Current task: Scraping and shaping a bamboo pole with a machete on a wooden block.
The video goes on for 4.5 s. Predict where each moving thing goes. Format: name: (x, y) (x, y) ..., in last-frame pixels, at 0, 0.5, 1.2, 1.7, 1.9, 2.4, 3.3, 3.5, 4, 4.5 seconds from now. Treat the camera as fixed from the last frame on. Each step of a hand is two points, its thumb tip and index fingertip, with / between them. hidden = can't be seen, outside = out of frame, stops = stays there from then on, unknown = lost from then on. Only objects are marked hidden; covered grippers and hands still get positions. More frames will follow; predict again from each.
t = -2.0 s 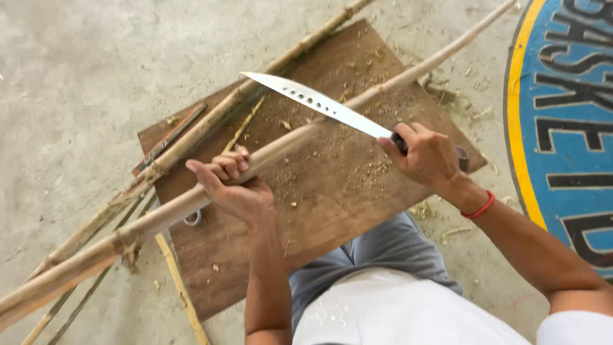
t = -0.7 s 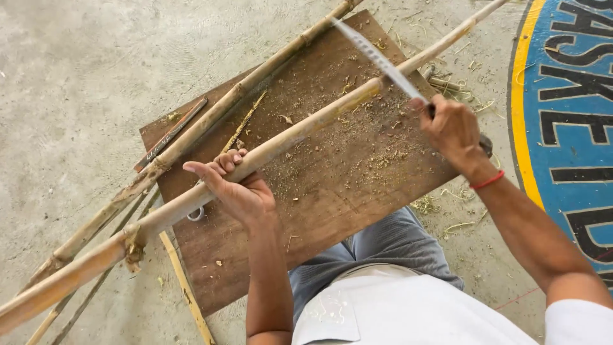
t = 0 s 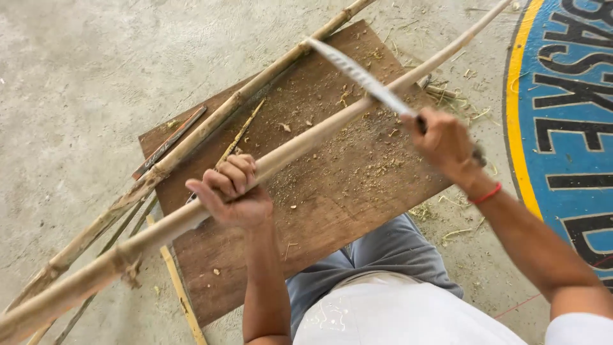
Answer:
machete with perforated blade: (388, 98) (364, 116) (360, 113) (397, 89) (360, 119) (426, 77) (407, 88) (438, 88) (427, 95) (423, 99)
long scraped bamboo pole: (287, 151) (295, 149) (301, 147) (316, 148) (319, 151) (317, 150) (323, 160) (314, 158) (317, 157) (320, 162)
left hand: (189, 187)/(226, 193) (194, 187)/(232, 196) (216, 178)/(246, 192) (261, 189)/(270, 201) (266, 189)/(276, 201) (260, 196)/(274, 206) (294, 227)/(282, 226) (273, 215)/(270, 217) (275, 214)/(273, 216) (277, 218)/(275, 219)
right hand: (404, 118)/(425, 134) (395, 137)/(410, 145) (390, 136)/(409, 136) (416, 116)/(428, 128) (399, 139)/(410, 145) (438, 104)/(454, 121) (427, 111)/(447, 127) (456, 91)/(453, 113) (433, 106)/(432, 117) (423, 113)/(422, 127)

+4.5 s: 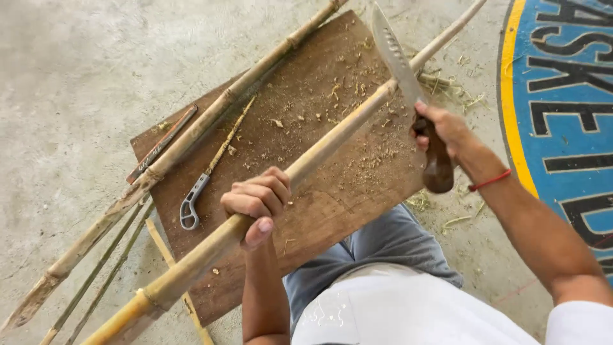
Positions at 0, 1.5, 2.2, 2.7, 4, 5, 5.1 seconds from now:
machete with perforated blade: (414, 93) (416, 91) (389, 106) (406, 103) (392, 90) (378, 99) (397, 85)
long scraped bamboo pole: (311, 160) (287, 150) (288, 154) (289, 153) (283, 149) (292, 157) (295, 158)
left hand: (269, 219)/(268, 220) (174, 191)/(214, 200) (177, 190)/(219, 199) (179, 191)/(219, 198) (162, 200)/(207, 193) (179, 211)/(226, 214) (180, 213)/(226, 212)
right hand: (414, 107)/(414, 121) (413, 106)/(410, 117) (400, 114)/(395, 129) (403, 122)/(402, 131) (409, 109)/(426, 122) (400, 118)/(414, 125) (408, 109)/(423, 121)

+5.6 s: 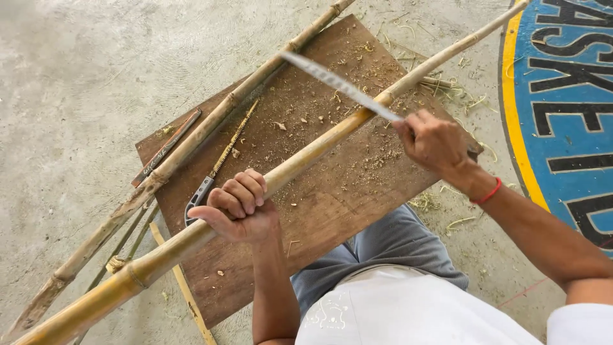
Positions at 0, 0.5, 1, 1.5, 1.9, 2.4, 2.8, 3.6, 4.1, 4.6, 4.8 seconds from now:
machete with perforated blade: (376, 107) (379, 99) (376, 105) (388, 94) (384, 87) (399, 85) (403, 84) (377, 92) (337, 125) (384, 87) (368, 92)
long scraped bamboo pole: (300, 160) (303, 158) (289, 159) (287, 161) (287, 153) (305, 165) (307, 163) (293, 159) (294, 156) stops
left hand: (194, 218)/(237, 214) (196, 225)/(242, 218) (177, 212)/(223, 212) (174, 213)/(221, 214) (178, 209)/(220, 203) (218, 216)/(252, 227) (221, 223)/(250, 230) (200, 204)/(234, 218) (193, 199)/(231, 213) stops
right hand: (398, 120)/(413, 128) (395, 119)/(411, 125) (398, 124)/(414, 130) (404, 118)/(422, 127) (401, 112)/(419, 121) (410, 108)/(426, 118) (412, 112)/(428, 123) (393, 112)/(409, 120) (375, 142)/(391, 144) (397, 113)/(413, 118) (385, 121)/(402, 126)

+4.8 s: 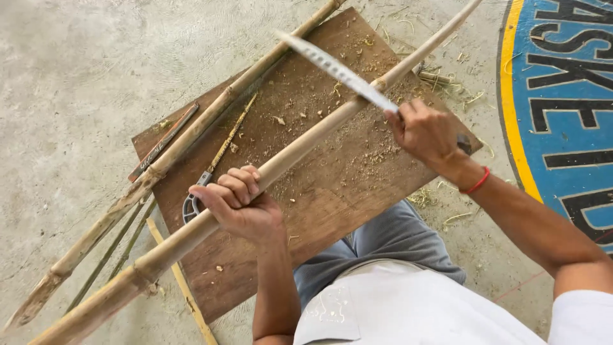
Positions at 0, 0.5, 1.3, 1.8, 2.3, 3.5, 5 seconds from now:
machete with perforated blade: (370, 93) (344, 113) (341, 112) (395, 77) (413, 81) (420, 91) (406, 97)
long scraped bamboo pole: (293, 152) (288, 153) (287, 157) (290, 162) (282, 155) (300, 162) (309, 160)
left hand: (193, 200)/(231, 210) (184, 207)/(222, 208) (187, 213)/(225, 215) (186, 211)/(225, 216) (173, 208)/(214, 213) (196, 217)/(236, 222) (246, 239)/(249, 233)
right hand: (386, 122)/(403, 127) (375, 139)/(389, 140) (374, 134)/(389, 137) (409, 100)/(423, 115) (417, 91)/(414, 99) (420, 102)/(415, 113) (417, 108)/(415, 119)

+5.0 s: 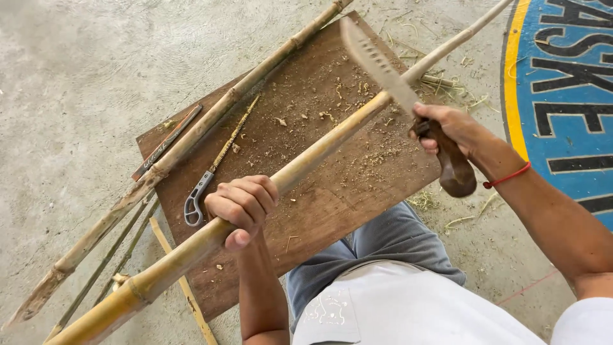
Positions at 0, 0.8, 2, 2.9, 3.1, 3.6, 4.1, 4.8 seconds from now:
machete with perforated blade: (405, 97) (409, 91) (401, 89) (403, 98) (376, 113) (400, 99) (396, 96) (382, 95)
long scraped bamboo pole: (307, 159) (295, 153) (282, 145) (279, 145) (276, 147) (279, 147) (275, 148) (282, 150)
left hand: (245, 236)/(248, 231) (204, 190)/(230, 208) (179, 180)/(213, 192) (169, 184)/(207, 190) (171, 184)/(207, 189) (173, 184)/(205, 190) (175, 188)/(208, 196) (182, 193)/(219, 204)
right hand: (416, 107)/(414, 118) (416, 106)/(410, 115) (406, 104)/(403, 118) (409, 116)/(403, 130) (391, 125)/(387, 139) (400, 116)/(396, 129) (402, 113)/(396, 124) (397, 126)/(417, 135)

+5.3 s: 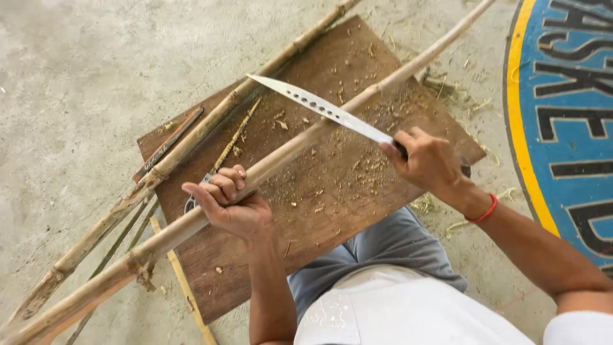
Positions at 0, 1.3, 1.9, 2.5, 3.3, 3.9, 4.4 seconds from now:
machete with perforated blade: (356, 124) (386, 99) (393, 99) (374, 116) (378, 112) (355, 122) (395, 89)
long scraped bamboo pole: (284, 153) (296, 160) (298, 158) (306, 162) (295, 160) (286, 158) (287, 157)
left hand: (184, 198)/(221, 207) (207, 210)/(239, 218) (211, 207)/(242, 217) (234, 233)/(251, 226) (203, 209)/(236, 220) (185, 206)/(223, 219) (187, 202)/(224, 214)
right hand: (386, 140)/(404, 145) (403, 124)/(421, 131) (410, 124)/(429, 135) (403, 133)/(420, 141) (401, 133)/(418, 139) (386, 141)/(405, 143) (406, 116)/(423, 124)

